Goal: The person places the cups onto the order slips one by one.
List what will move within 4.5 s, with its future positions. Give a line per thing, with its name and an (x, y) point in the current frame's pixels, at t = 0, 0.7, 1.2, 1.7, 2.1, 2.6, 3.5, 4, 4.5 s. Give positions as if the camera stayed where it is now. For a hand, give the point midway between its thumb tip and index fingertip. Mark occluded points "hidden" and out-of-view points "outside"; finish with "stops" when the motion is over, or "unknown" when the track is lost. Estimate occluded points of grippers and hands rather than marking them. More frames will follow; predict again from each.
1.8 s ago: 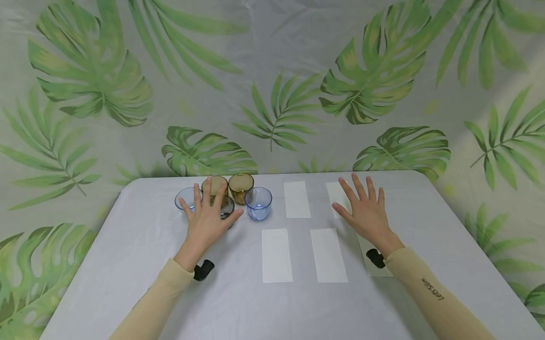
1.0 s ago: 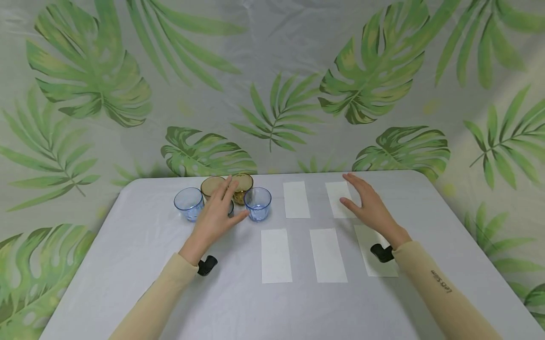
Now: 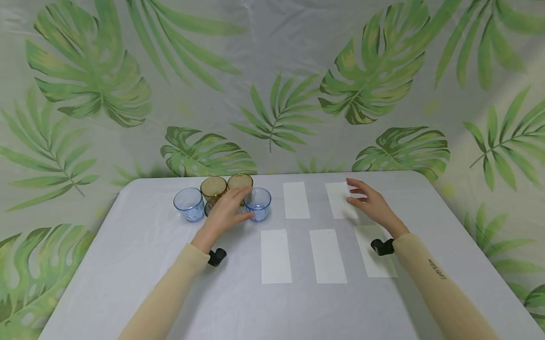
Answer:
blue glass cup: (258, 204) (258, 205) (261, 206) (269, 200) (283, 196) (305, 194) (337, 196) (346, 193) (350, 193)
left hand: (257, 201) (264, 200) (267, 200) (276, 195) (290, 191) (311, 188) (340, 191) (349, 187) (352, 185)
right hand: (349, 189) (347, 190) (350, 193) (352, 196) (352, 199) stops

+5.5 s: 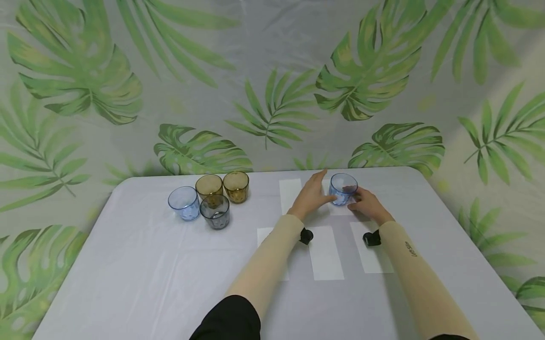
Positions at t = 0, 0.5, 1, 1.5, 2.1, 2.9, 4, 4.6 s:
left hand: (334, 183) (317, 183) (303, 182) (282, 182) unknown
right hand: (350, 197) (349, 197) (349, 197) (352, 195) (358, 189) (354, 178) (316, 183) (309, 193)

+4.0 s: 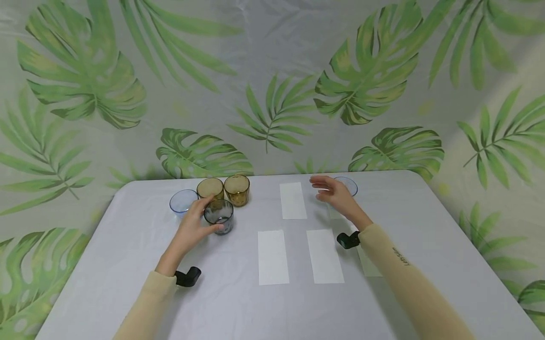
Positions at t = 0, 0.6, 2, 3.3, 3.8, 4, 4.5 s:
gray glass cup: (219, 216) (220, 216) (265, 197) (292, 189) stops
left hand: (223, 210) (224, 211) (268, 192) (295, 183) stops
right hand: (316, 186) (309, 196) (305, 200) stops

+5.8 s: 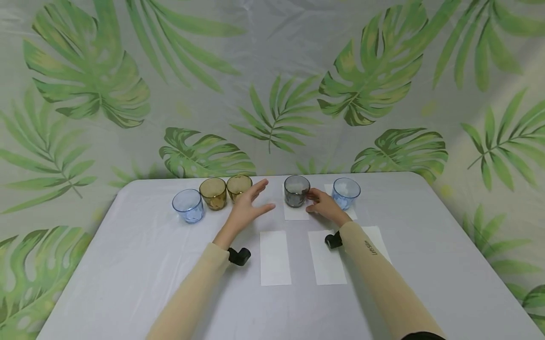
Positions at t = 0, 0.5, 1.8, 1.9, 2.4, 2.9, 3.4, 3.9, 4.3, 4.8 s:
amber glass cup: (239, 188) (239, 188) (240, 190) (240, 190) (240, 190) (240, 191) (241, 190) (248, 194) (261, 201) (286, 210)
left hand: (275, 192) (255, 187) (241, 182) (241, 182) (244, 183) (245, 185) (247, 185) (254, 190) (267, 198) (291, 206)
right hand: (308, 201) (309, 200) (317, 203) (319, 203) (329, 208) (345, 213) (357, 217) (364, 222) (368, 224) (372, 227)

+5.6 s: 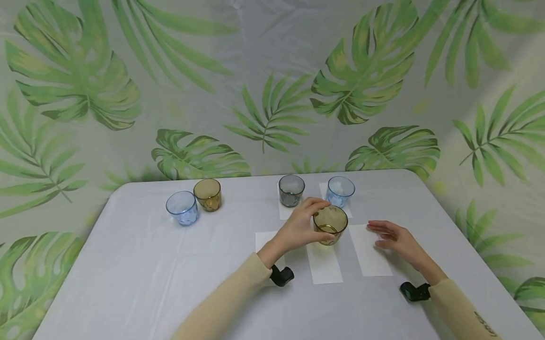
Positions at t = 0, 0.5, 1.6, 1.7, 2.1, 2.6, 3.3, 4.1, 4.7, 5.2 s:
amber glass cup: (330, 225) (348, 228) (371, 235) (373, 235) (377, 237) (379, 238) stops
left hand: (335, 219) (352, 224) (375, 230) (377, 230) (380, 232) (382, 234) (384, 233) (378, 231) (343, 231) (303, 221)
right hand: (372, 231) (374, 235) (375, 236) (374, 237) (376, 236) (377, 237) (378, 237) (378, 237) (383, 237) (385, 230)

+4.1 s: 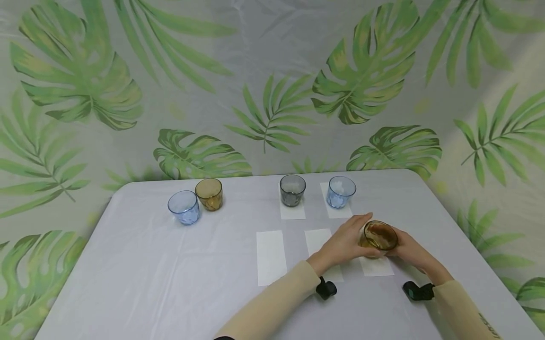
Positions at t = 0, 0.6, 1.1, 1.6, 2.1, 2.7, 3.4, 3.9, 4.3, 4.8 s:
left hand: (379, 231) (344, 230) (304, 220) (265, 208) (228, 193) (218, 188) (216, 186) (216, 188) (217, 189) (225, 186)
right hand: (379, 237) (384, 237) (387, 230) (391, 221) (388, 214) (374, 214) (353, 226) (345, 232) (337, 236) (333, 241)

